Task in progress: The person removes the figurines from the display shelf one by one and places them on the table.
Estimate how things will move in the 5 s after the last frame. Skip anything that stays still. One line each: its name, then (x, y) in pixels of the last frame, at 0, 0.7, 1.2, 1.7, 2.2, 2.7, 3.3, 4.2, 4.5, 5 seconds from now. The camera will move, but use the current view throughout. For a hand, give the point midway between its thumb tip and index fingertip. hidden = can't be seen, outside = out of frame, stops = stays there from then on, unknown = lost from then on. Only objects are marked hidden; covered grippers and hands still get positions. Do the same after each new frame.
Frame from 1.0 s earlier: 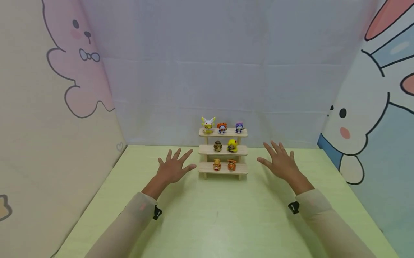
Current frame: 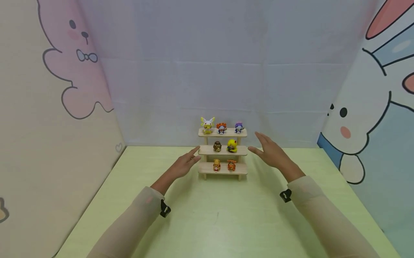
purple and white figurine: (239, 128) (239, 128) (239, 128) (239, 128) (238, 128) (239, 127) (241, 127) (249, 128) (252, 130) (256, 135)
right hand: (251, 140) (245, 131) (243, 128) (239, 125) (237, 124) (236, 125) (238, 125) (248, 126) (251, 127) (254, 133)

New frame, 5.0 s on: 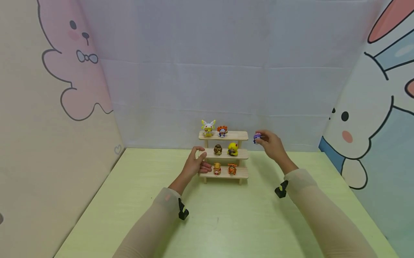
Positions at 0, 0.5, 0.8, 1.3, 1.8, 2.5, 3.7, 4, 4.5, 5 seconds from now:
purple and white figurine: (257, 138) (258, 144) (259, 147) (259, 152) (257, 155) (258, 159) stops
right hand: (255, 135) (257, 141) (258, 145) (257, 149) (256, 153) (256, 157) (256, 155) (256, 151) (254, 143) (252, 137)

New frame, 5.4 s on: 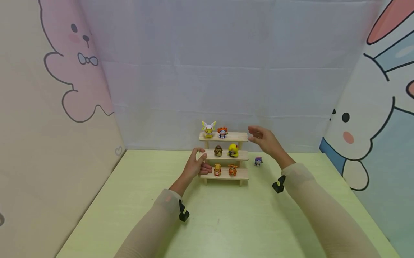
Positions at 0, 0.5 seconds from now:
right hand: (248, 132) (240, 129)

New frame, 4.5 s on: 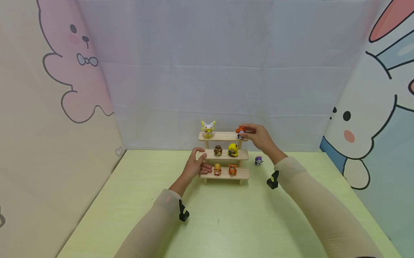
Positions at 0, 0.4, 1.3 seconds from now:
orange-haired white figurine: (240, 133) (245, 133) (258, 136)
right hand: (239, 130) (244, 131) (257, 134)

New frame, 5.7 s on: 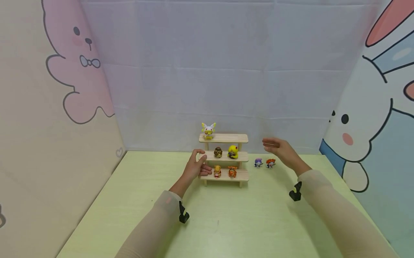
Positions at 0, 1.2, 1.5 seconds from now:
right hand: (263, 143) (233, 130) (225, 128)

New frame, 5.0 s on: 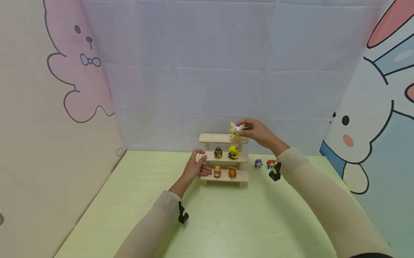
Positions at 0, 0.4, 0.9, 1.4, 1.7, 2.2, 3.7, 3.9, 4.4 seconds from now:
yellow and white long-eared figurine: (236, 131) (246, 134) (258, 136) (270, 140) (277, 144) (283, 151) (283, 162) stops
right hand: (236, 129) (245, 132) (258, 134) (270, 139) (277, 143) (284, 149) (283, 161) (283, 160) (284, 155)

